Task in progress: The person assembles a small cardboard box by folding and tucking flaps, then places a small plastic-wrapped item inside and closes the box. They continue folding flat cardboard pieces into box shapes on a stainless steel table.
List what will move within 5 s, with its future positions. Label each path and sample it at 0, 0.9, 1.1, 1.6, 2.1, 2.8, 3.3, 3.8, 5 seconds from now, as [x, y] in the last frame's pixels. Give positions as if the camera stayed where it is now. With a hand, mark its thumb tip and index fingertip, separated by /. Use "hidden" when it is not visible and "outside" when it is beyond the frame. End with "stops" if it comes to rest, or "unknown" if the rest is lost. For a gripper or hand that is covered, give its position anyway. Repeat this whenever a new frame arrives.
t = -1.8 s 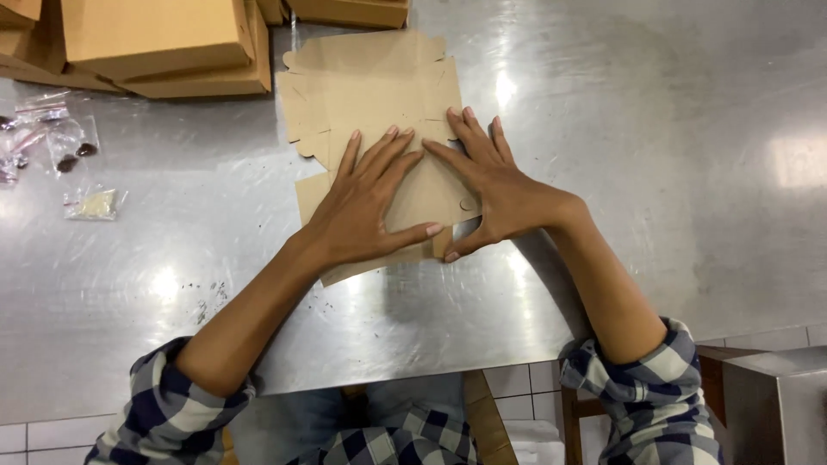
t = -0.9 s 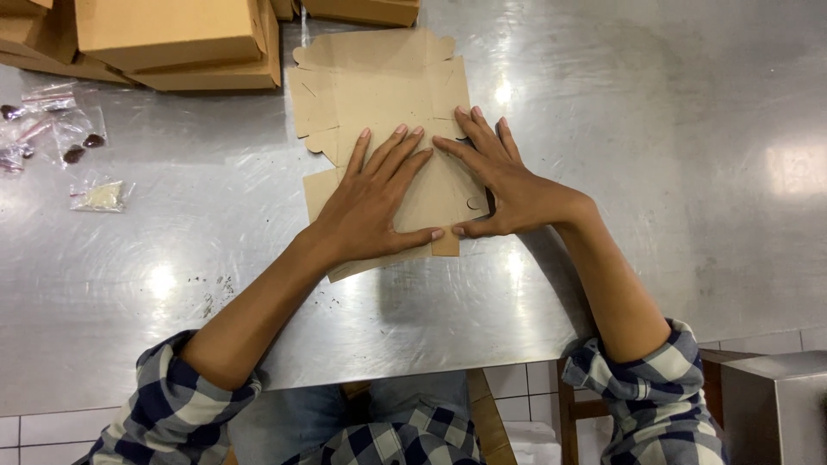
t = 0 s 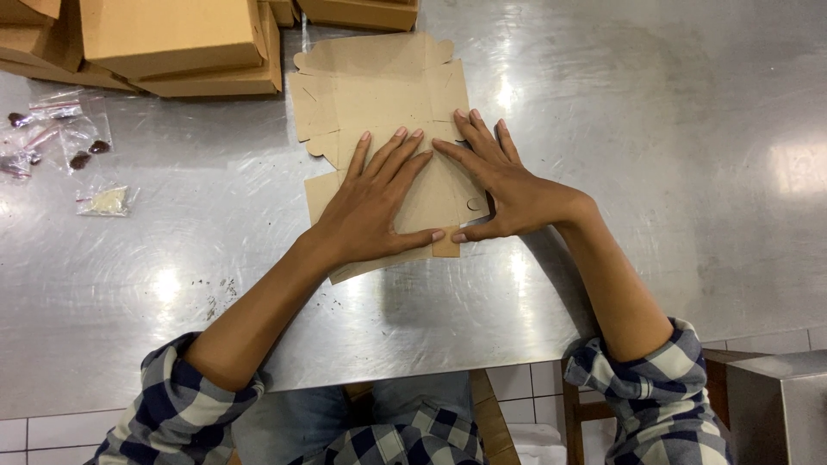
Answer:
left hand: [444, 240]/[432, 156] [444, 239]/[433, 156] [445, 239]/[432, 156] [445, 239]/[432, 156] [443, 240]/[431, 157] [330, 252]/[378, 165] [330, 271]/[379, 164] [348, 308]/[381, 162] [324, 255]/[373, 163]
right hand: [453, 251]/[432, 143] [453, 259]/[432, 145] [451, 267]/[432, 147] [450, 237]/[432, 144] [451, 256]/[431, 146] [455, 246]/[433, 146] [455, 246]/[432, 145] [454, 261]/[430, 147] [454, 250]/[430, 146]

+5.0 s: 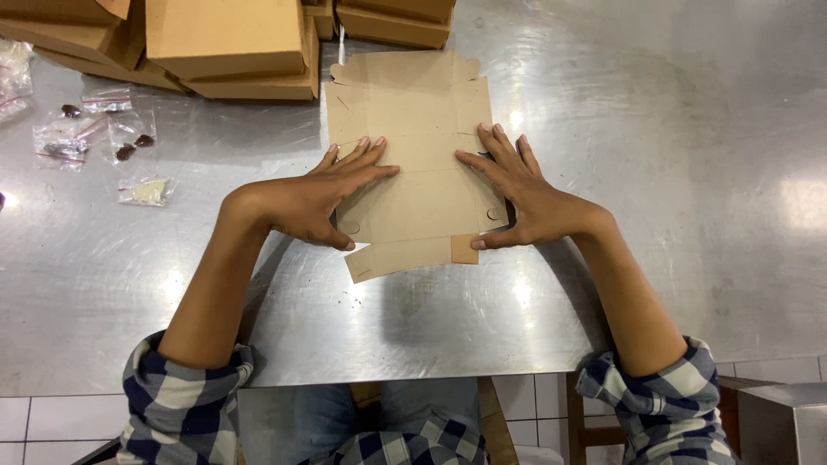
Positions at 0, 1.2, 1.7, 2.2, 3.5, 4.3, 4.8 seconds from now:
left hand: [349, 254]/[401, 169] [375, 269]/[403, 166] [382, 266]/[403, 165] [378, 279]/[405, 164] [384, 253]/[404, 165] [390, 282]/[404, 165] [382, 251]/[406, 163]
right hand: [473, 256]/[455, 156] [470, 238]/[456, 157] [418, 258]/[394, 219] [390, 256]/[366, 243] [465, 208]/[481, 227] [396, 256]/[393, 186] [397, 256]/[392, 186]

